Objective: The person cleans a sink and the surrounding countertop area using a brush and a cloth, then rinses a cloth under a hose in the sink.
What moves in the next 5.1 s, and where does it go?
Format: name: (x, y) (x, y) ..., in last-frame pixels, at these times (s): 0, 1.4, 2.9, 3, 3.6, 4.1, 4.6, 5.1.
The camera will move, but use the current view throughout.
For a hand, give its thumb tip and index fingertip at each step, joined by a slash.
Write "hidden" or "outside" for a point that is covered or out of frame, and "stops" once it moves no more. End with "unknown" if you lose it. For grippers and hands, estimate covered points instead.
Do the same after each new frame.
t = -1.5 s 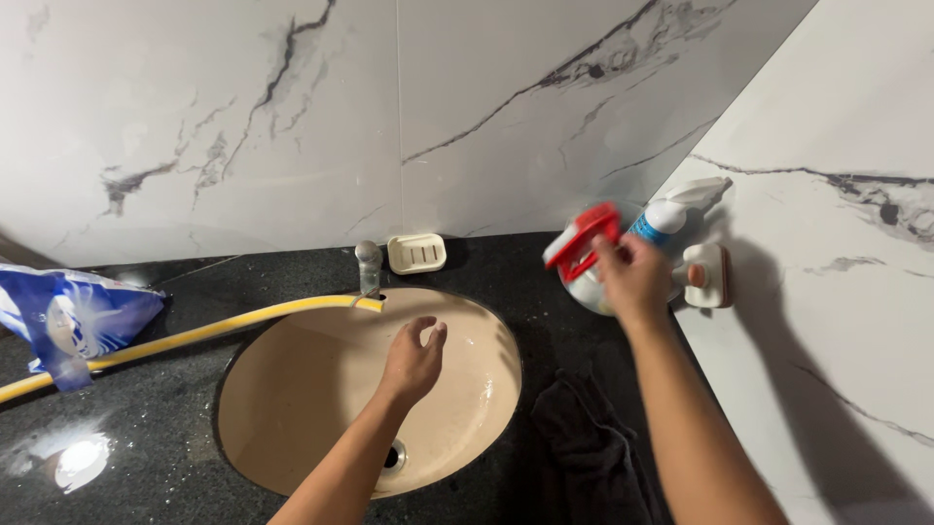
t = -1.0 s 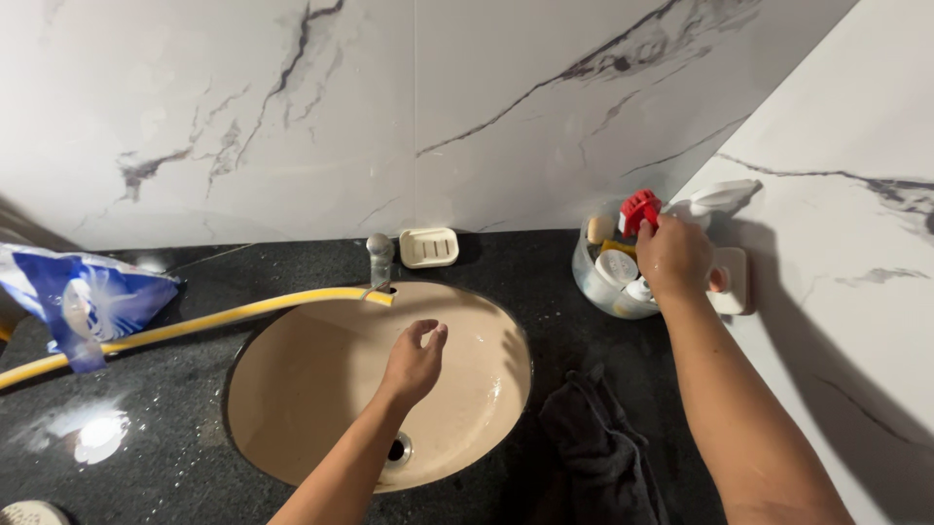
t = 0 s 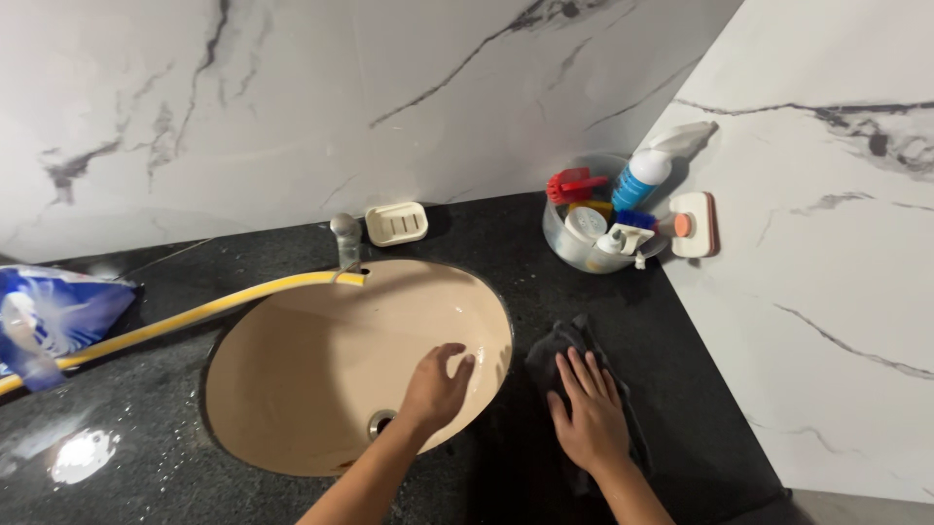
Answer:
dark gray cloth: (581, 386) (524, 281) (372, 506) (339, 505) outside outside outside (169, 465)
left hand: (469, 355)/(461, 347) (442, 343)/(438, 341) outside outside outside outside (201, 521)/(193, 487) (171, 435)/(131, 432)
right hand: (551, 394)/(562, 355) (508, 293)/(502, 266) (340, 515)/(376, 459) (311, 508)/(346, 458) outside/(283, 496) outside/(288, 491) outside/(244, 475) (234, 507)/(189, 458)

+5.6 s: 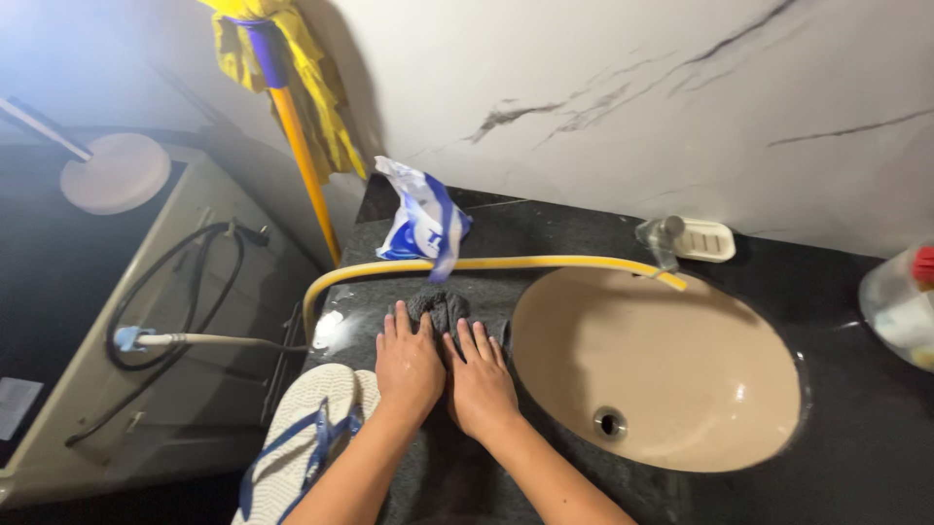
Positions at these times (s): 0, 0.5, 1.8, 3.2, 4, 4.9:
dark gray cloth: (439, 321) (441, 311) (627, 309) outside outside (317, 336)
left hand: (436, 339)/(425, 307) (436, 342)/(419, 306) (610, 314)/(625, 304) outside (204, 479)/(224, 469) (349, 375)/(352, 353)
right hand: (454, 381)/(447, 334) (454, 368)/(442, 323) (596, 335)/(596, 320) outside (293, 520)/outside (351, 311)/(322, 307)

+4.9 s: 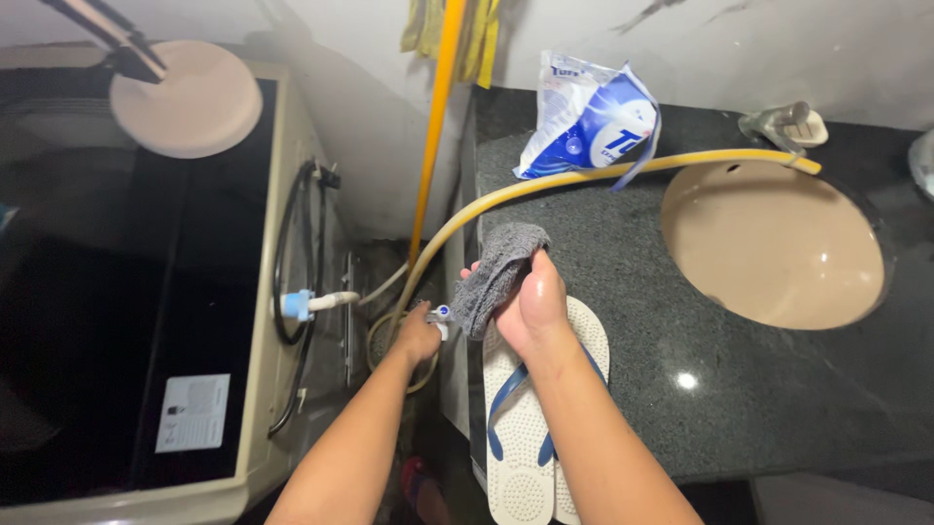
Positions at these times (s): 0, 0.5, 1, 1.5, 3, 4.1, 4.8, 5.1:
dark gray cloth: (496, 274) (512, 275) (616, 283) (729, 336) outside (816, 216) (746, 230) (755, 221)
left hand: (435, 321)/(427, 299) (443, 339)/(438, 320) (435, 289)/(441, 284) (746, 364)/(720, 320) outside (796, 218)/(785, 206) (748, 190)/(734, 188) (749, 207)/(731, 217)
right hand: (532, 241)/(495, 241) (548, 241)/(513, 240) (663, 257)/(623, 253) (751, 322)/(731, 314) outside (857, 204)/(856, 201) (741, 187)/(733, 182) (774, 173)/(764, 173)

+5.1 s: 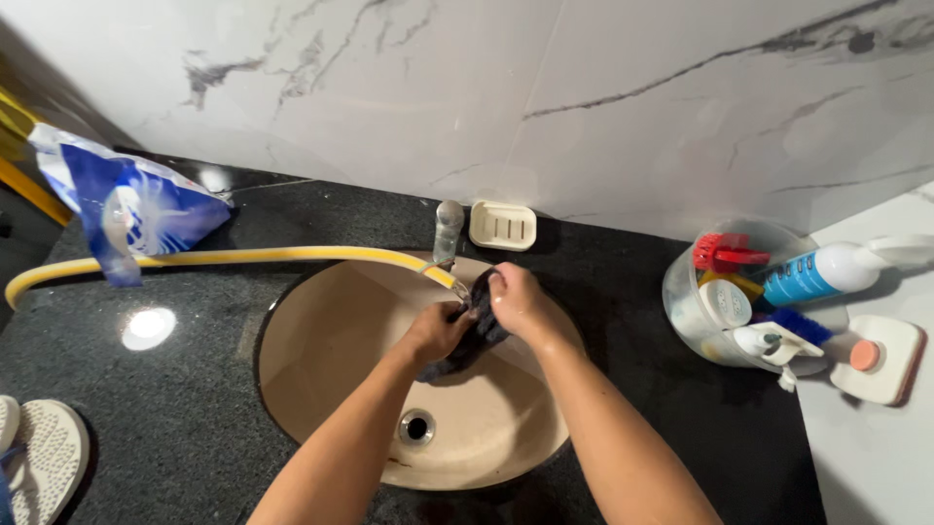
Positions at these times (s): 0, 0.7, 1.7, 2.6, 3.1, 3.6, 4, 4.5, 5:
dark gray cloth: (474, 328) (474, 342) (483, 340) (468, 338) (473, 311) (471, 315) (475, 315) (481, 298) (456, 304)
left hand: (471, 311)/(463, 318) (477, 292)/(477, 300) (468, 302)/(463, 299) (436, 285)/(432, 284) (457, 321)/(457, 319) (489, 323)/(484, 307) (482, 320)/(482, 314) (485, 305)/(479, 317) (445, 282)/(457, 303)
right hand: (492, 275)/(490, 274) (494, 312)/(486, 289) (480, 280)/(485, 281) (459, 343)/(475, 302) (482, 319)/(488, 289) (471, 298)/(468, 282) (485, 298)/(492, 287) (483, 296)/(486, 284) (460, 272)/(462, 283)

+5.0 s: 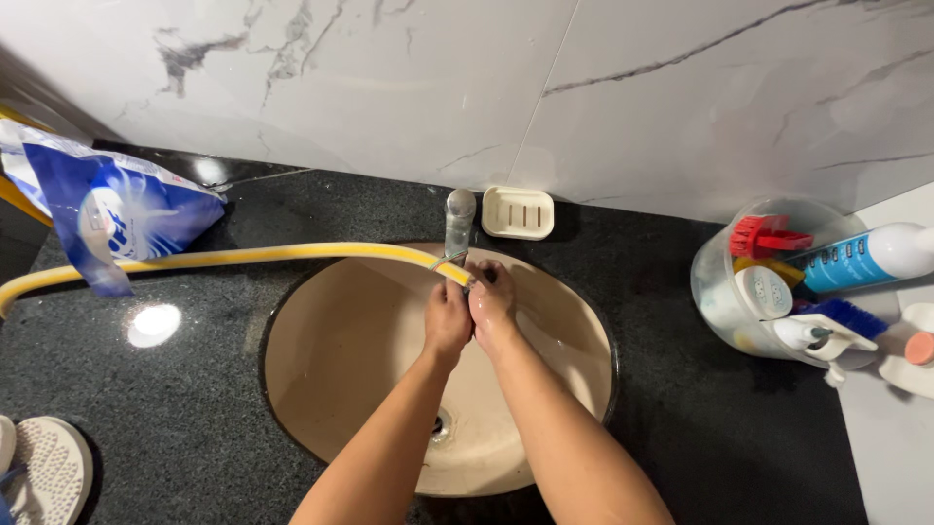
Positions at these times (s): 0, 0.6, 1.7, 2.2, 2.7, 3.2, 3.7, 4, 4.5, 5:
dark gray cloth: (468, 296) (477, 312) (486, 313) (491, 334) (502, 325) (496, 332) (479, 337) (491, 330) (496, 322) (500, 332)
left hand: (456, 274)/(469, 295) (476, 284)/(484, 304) (495, 275)/(491, 275) (499, 294)/(492, 292) (493, 322)/(476, 316) (485, 289)/(488, 300) (475, 280)/(479, 284) (469, 294)/(466, 303) (458, 282)/(463, 283) (483, 336)/(484, 321)
right hand: (471, 263)/(474, 274) (496, 266)/(489, 283) (499, 282)/(499, 278) (510, 281)/(511, 285) (546, 259)/(536, 275) (522, 287)/(526, 296) (481, 325)/(486, 299) (502, 296)/(494, 291) (546, 303)/(538, 286) (546, 306)/(535, 295)

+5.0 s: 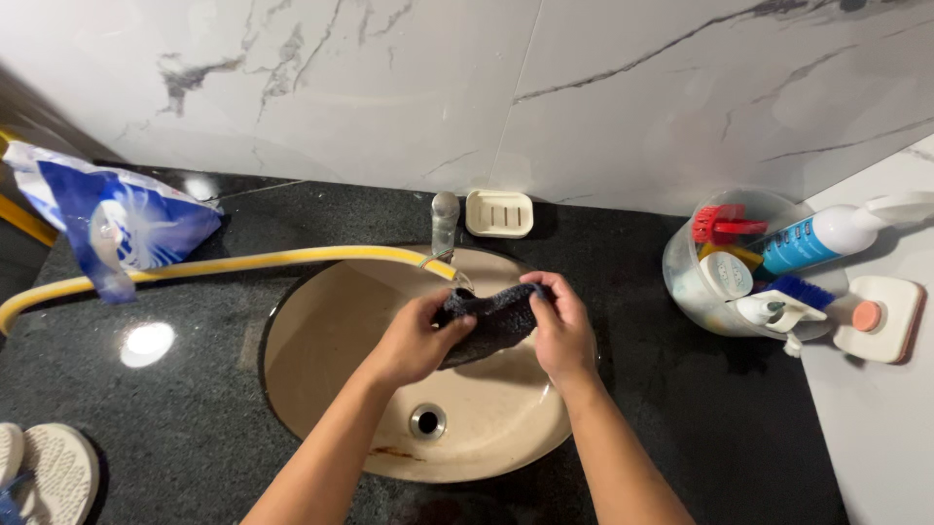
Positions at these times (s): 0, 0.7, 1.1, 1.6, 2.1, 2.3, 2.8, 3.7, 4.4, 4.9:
dark gray cloth: (489, 322) (466, 319) (477, 309) (475, 319) (475, 310) (471, 318) (486, 296) (482, 310) (475, 329) (473, 321)
left hand: (473, 326)/(474, 312) (465, 263)/(464, 270) (454, 309)/(434, 284) (487, 344)/(486, 329) (488, 334)/(492, 327) (470, 310)/(485, 310) (500, 321)/(491, 314) (467, 293)/(467, 292) (473, 296)/(467, 297) (467, 297)/(468, 301)
right hand: (531, 296)/(520, 286) (464, 329)/(461, 307) (483, 305)/(473, 293) (458, 301)/(463, 304) (465, 285)/(462, 290) (478, 291)/(468, 290) (487, 306)/(480, 289) (499, 310)/(496, 286) (485, 286)/(478, 292) (486, 294)/(484, 278)

